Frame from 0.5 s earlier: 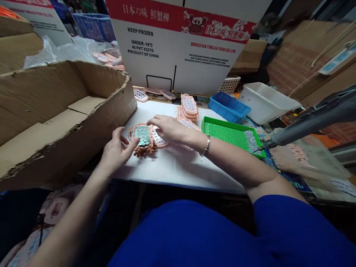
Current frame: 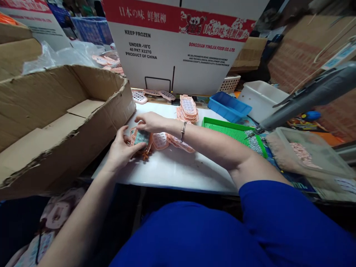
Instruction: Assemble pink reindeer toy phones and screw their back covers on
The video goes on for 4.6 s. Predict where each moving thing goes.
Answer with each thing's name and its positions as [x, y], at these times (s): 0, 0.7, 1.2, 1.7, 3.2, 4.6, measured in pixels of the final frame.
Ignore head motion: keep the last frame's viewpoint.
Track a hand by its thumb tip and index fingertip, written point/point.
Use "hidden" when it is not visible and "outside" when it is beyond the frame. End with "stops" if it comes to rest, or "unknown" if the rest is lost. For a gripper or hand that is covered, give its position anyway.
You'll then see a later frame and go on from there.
pink reindeer phone back with antlers: [140, 138] [185, 130] [186, 124] [182, 124] [183, 126] [192, 163]
pink phone front shell with keypad: [181, 141] [181, 141] [181, 141] [181, 141] [183, 131] [194, 162]
left hand: [147, 142]/[130, 127] [182, 130]/[187, 117] [170, 145]/[171, 139] [170, 147]/[172, 143] [171, 141]/[167, 139] [185, 171]/[187, 152]
right hand: [136, 127]/[134, 122] [186, 127]/[173, 127] [183, 131]/[182, 116] [179, 130]/[179, 118] [181, 131]/[181, 120] [196, 169]/[191, 150]

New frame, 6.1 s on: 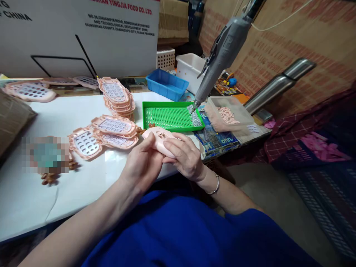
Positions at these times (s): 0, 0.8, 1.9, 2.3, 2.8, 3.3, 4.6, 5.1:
pink reindeer phone back with antlers: [161, 141] [163, 155] [160, 151] [161, 149] [161, 150] [162, 150] [162, 151] [162, 153]
gray electric screwdriver: [221, 56] [222, 65] [180, 67] [187, 57] [187, 66] [196, 60] [176, 67] [174, 74]
left hand: [155, 131]/[165, 129] [169, 141]/[167, 141] [164, 134]/[160, 138] [165, 135]/[158, 136] [166, 135]/[158, 135] [167, 135]/[159, 135] [167, 137]/[160, 133] [165, 139]/[159, 138]
right hand: [164, 163]/[160, 145] [218, 84]/[198, 80] [160, 77]/[165, 83] [166, 69]/[170, 70] [163, 93]/[163, 88] [173, 87]/[171, 81] [160, 89]/[160, 82] [148, 109]/[151, 113]

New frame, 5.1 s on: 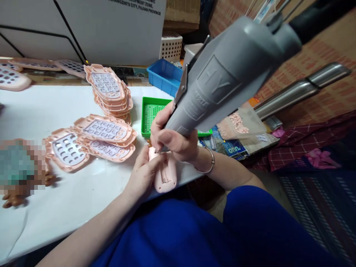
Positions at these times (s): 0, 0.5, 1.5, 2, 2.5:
gray electric screwdriver: [217, 82] [203, 62] [282, 67] [328, 136] [258, 136]
left hand: [168, 152]/[160, 148] [172, 152]/[164, 145] [176, 161]/[167, 145] [176, 160]/[168, 146] [177, 164]/[172, 149]
right hand: [152, 128]/[153, 124] [172, 72]/[177, 73] [232, 76]/[217, 76] [234, 181]/[205, 139] [213, 186]/[188, 155]

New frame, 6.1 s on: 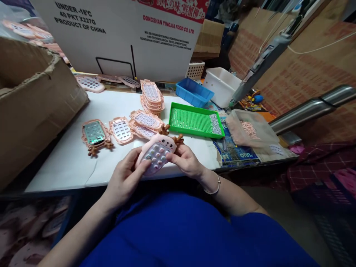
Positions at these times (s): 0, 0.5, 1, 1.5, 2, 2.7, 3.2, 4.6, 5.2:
pink reindeer phone back with antlers: [156, 155] [143, 169] [57, 201] hidden hidden hidden hidden hidden hidden
pink reindeer phone back with antlers: [95, 133] [95, 133] [95, 133] [95, 133] [95, 133] [79, 130] [140, 121] [145, 117] [150, 136]
pink phone front shell with keypad: [156, 155] [143, 169] [57, 201] hidden hidden hidden hidden hidden hidden
pink phone front shell with keypad: [147, 120] [147, 120] [147, 120] [147, 120] [147, 120] [147, 120] hidden [147, 123] [147, 140]
left hand: [150, 158]/[152, 149] [142, 167]/[139, 156] [57, 201]/[63, 176] unknown
right hand: [163, 155]/[160, 148] [143, 164]/[148, 147] [138, 158]/[140, 150] [138, 151]/[140, 149] [104, 131]/[94, 134] [86, 135]/[67, 123] [121, 104]/[118, 122] [135, 124]/[141, 107] [136, 159]/[140, 121]

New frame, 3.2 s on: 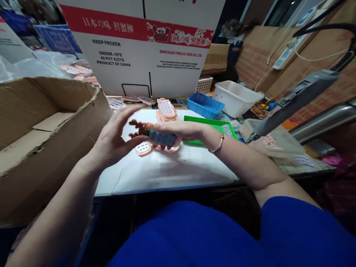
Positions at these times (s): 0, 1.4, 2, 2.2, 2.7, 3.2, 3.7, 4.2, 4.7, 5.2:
pink reindeer phone back with antlers: [160, 136] [161, 131] [168, 148] [170, 149] [167, 151] [170, 165] [176, 169] [176, 172] [163, 161] [169, 169]
pink phone front shell with keypad: hidden [164, 137] [167, 153] [169, 154] [165, 156] [169, 163] [177, 165] [178, 168] hidden hidden
left hand: [145, 135]/[141, 116] [141, 140]/[137, 137] [161, 154]/[163, 143] [161, 154]/[164, 144] [163, 161]/[166, 147] [164, 170]/[167, 155] [171, 169]/[170, 155] [170, 171]/[164, 161] [158, 159]/[154, 155] [168, 186]/[166, 153]
right hand: [149, 124]/[143, 137] [154, 137]/[159, 123] [159, 170]/[160, 136] [162, 167]/[164, 136] [158, 174]/[160, 138] [167, 166]/[164, 156] [173, 160]/[172, 158] [173, 163]/[171, 160] [160, 181]/[166, 147] [171, 189]/[168, 151]

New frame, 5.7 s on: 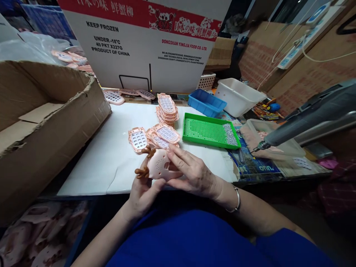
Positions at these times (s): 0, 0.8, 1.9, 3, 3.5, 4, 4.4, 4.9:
pink reindeer phone back with antlers: [165, 165] [177, 172] [178, 176] [178, 169] [170, 152] [197, 168] [206, 164] [203, 163]
gray electric screwdriver: [311, 117] [311, 117] [311, 117] [311, 117] [311, 117] [299, 103] [276, 99] [263, 106]
left hand: [163, 173]/[162, 154] [171, 171]/[170, 160] [173, 177]/[175, 169] [173, 171]/[171, 159] [176, 158]/[167, 150] [206, 157]/[200, 153] [215, 154]/[207, 153] [213, 151]/[202, 151]
right hand: [166, 182]/[164, 152] [175, 167]/[174, 164] [176, 168]/[174, 160] [188, 165]/[188, 153] [173, 171]/[173, 162] [258, 118]/[245, 110] [237, 104]/[234, 102] [231, 108]/[226, 110]

